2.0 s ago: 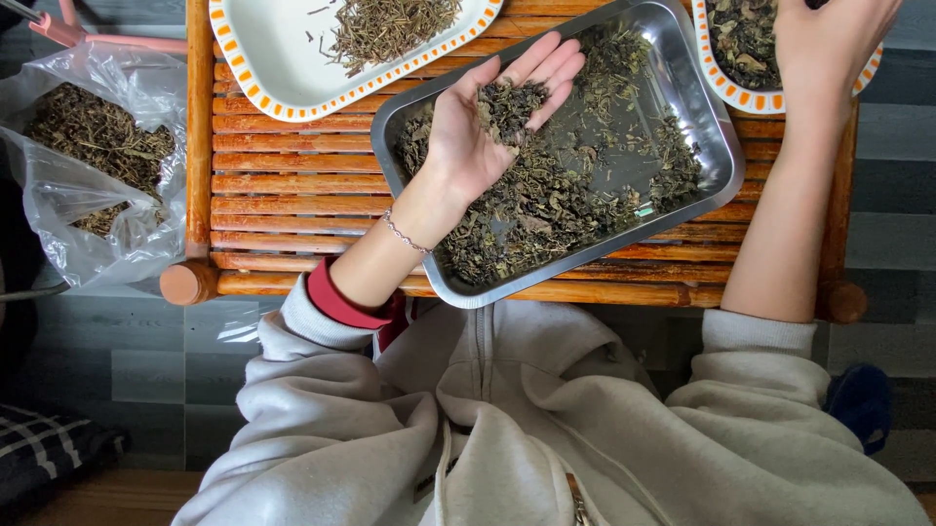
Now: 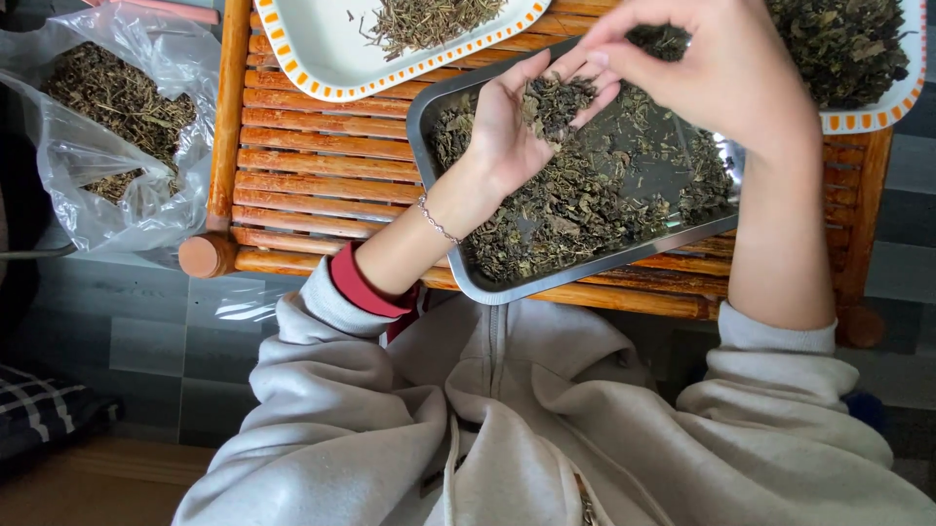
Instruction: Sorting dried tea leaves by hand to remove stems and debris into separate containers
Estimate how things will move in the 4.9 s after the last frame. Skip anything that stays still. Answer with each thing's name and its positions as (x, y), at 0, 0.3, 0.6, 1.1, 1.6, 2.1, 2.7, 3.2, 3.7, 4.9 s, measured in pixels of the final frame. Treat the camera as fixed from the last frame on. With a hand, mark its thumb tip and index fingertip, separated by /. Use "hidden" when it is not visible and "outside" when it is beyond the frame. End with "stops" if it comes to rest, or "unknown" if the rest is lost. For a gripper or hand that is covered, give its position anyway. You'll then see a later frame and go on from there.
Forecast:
handful of dried tea leaves: (556, 107) (558, 115) (560, 123) stops
left hand: (548, 57)/(596, 60) (560, 62)/(598, 74) (568, 70)/(607, 85) (570, 71)/(618, 80) (571, 66)/(623, 71) (573, 68)/(624, 72) (574, 72)/(617, 86) (576, 73)/(623, 79) stops
right hand: (590, 52)/(579, 54) (578, 84)/(574, 85) (587, 100)/(581, 91) (593, 97)/(587, 94) (609, 89)/(604, 79) (602, 102)/(591, 85) (604, 97)/(598, 94) (589, 105)/(591, 99) (589, 106)/(592, 98) (596, 101)/(604, 98)

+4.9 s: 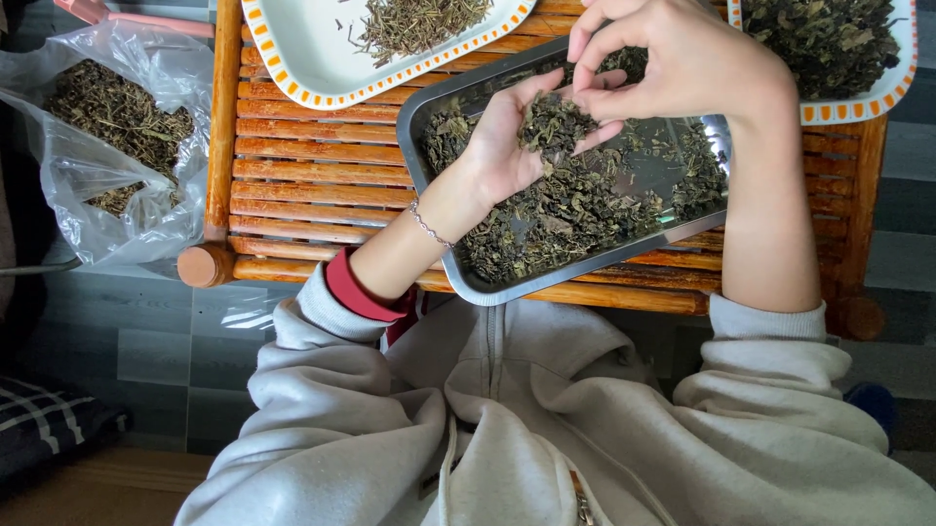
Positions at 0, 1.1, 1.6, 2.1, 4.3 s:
handful of dried tea leaves: (553, 124) (541, 114) (536, 108) (540, 106) (545, 108)
left hand: (563, 73)/(613, 80) (544, 72)/(590, 60) (537, 66)/(584, 46) (536, 56)/(595, 54) (537, 58)/(594, 48)
right hand: (582, 99)/(590, 96) (599, 63)/(606, 54) unknown

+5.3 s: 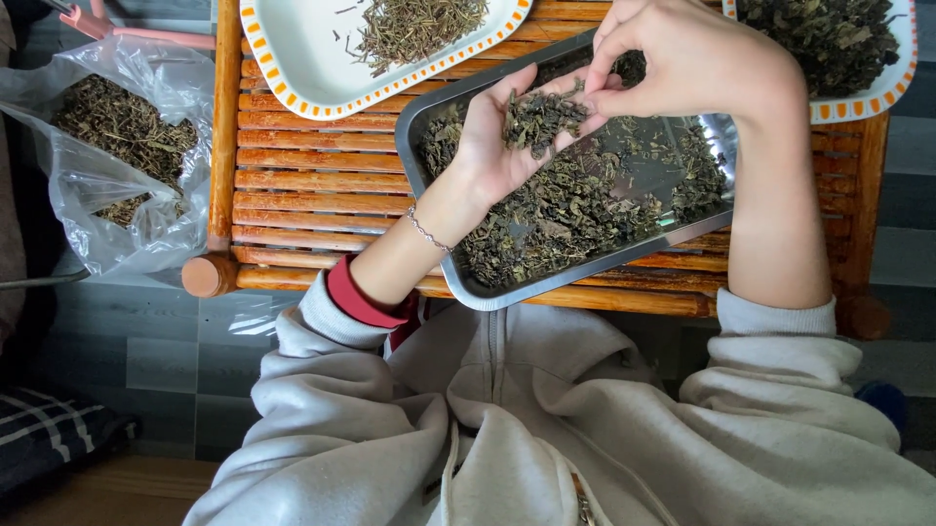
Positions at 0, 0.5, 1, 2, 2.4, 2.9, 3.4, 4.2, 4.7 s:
handful of dried tea leaves: (541, 120) (534, 116) (535, 115) (530, 116) (536, 112) (527, 112) (518, 112) (525, 113) (526, 114)
left hand: (535, 67)/(595, 71) (529, 67)/(587, 58) (526, 64)/(583, 49) (529, 62)/(596, 67) (530, 62)/(587, 57) (523, 59)/(573, 56) (521, 60)/(562, 58) (523, 63)/(550, 67) (532, 62)/(574, 67)
right hand: (598, 107)/(600, 97) (616, 73)/(620, 66) (562, 18)/(591, 25) (567, 114)/(570, 97) (588, 77)/(579, 72) (552, 146)/(567, 127) (536, 146)/(549, 132) (554, 103)/(549, 96) (554, 106)/(550, 102)

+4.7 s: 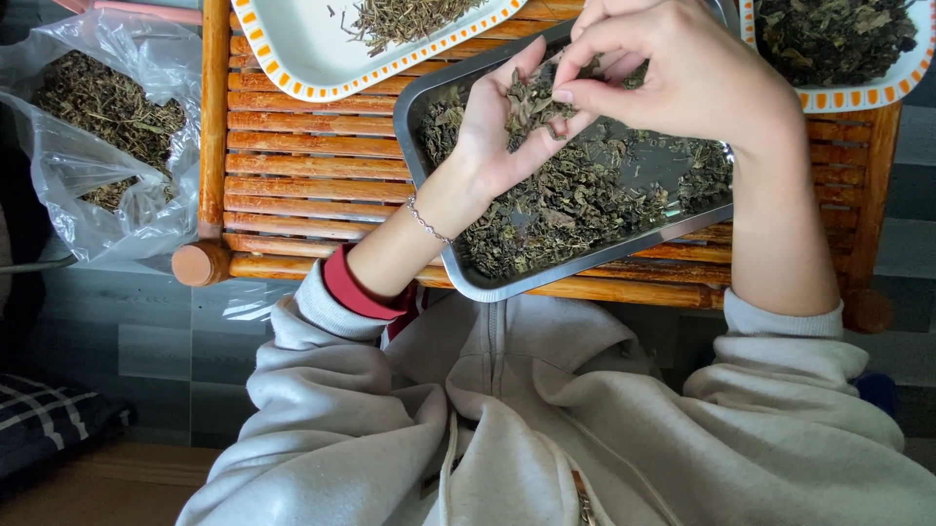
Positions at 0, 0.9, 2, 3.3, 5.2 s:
handful of dried tea leaves: (534, 99) (544, 98) (532, 86) (503, 110) (527, 109)
left hand: (541, 44)/(585, 50) (543, 38)/(605, 36) (522, 40)/(575, 17) (480, 40)/outside (523, 31)/(601, 2)
right hand: (565, 91)/(561, 87) (592, 61)/(582, 52) unknown

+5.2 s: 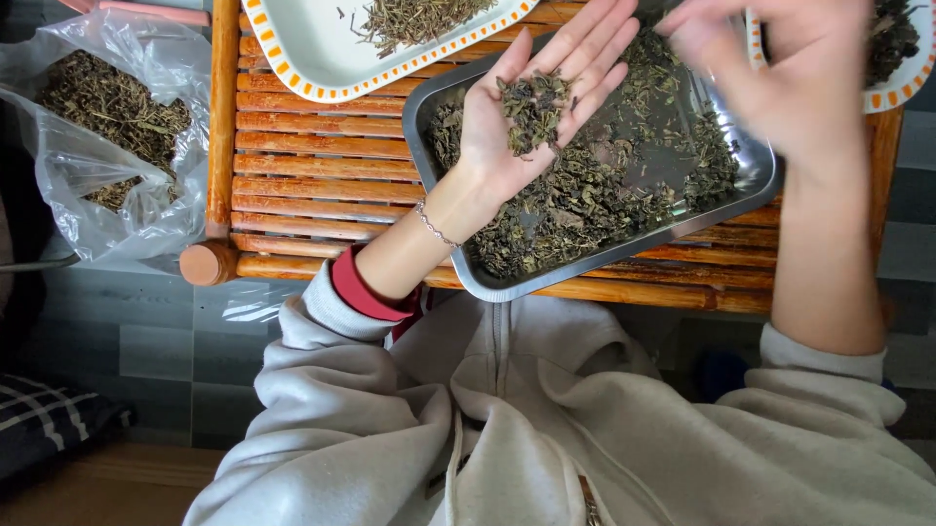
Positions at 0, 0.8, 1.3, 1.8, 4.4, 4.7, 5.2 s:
left hand: (531, 32)/(607, 5) (542, 37)/(619, 29) (537, 46)/(608, 36) (537, 41)/(609, 37) (533, 39)/(606, 35) (530, 40)/(564, 54) (532, 48)/(572, 41)
right hand: (683, 12)/(673, 23) (602, 73)/(605, 70) unknown

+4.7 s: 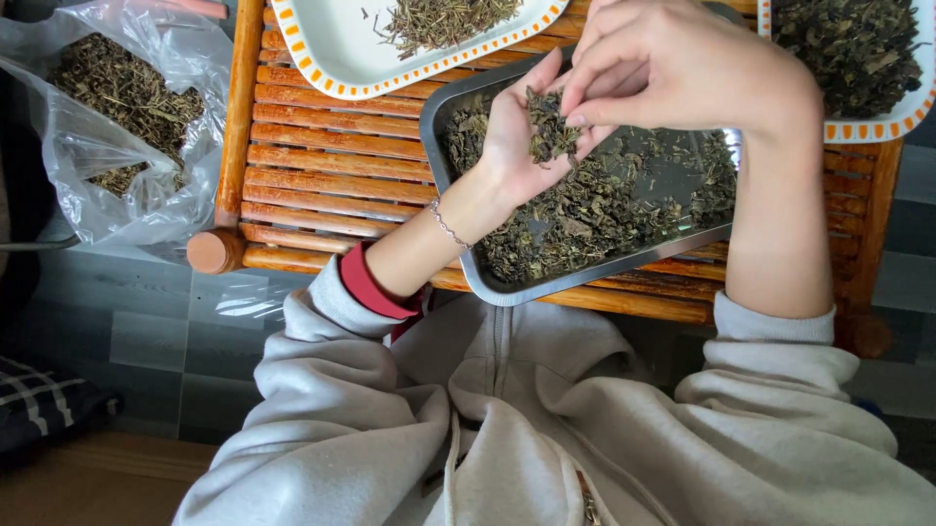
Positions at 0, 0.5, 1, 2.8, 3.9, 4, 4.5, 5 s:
handful of dried tea leaves: (550, 126) (547, 128) (547, 127) (550, 120) (542, 113) (539, 112) (534, 104) (535, 111)
left hand: (556, 56)/(589, 72) (556, 64)/(597, 60) (557, 66)/(607, 66) (546, 48)/(609, 37) (538, 43)/(600, 17) (535, 36)/(599, 4) (533, 41)/(593, 7) (529, 40)/outside
right hand: (582, 121)/(568, 110) (575, 137)/(567, 129) (583, 118)/(578, 124) (597, 103)/(597, 103) unknown

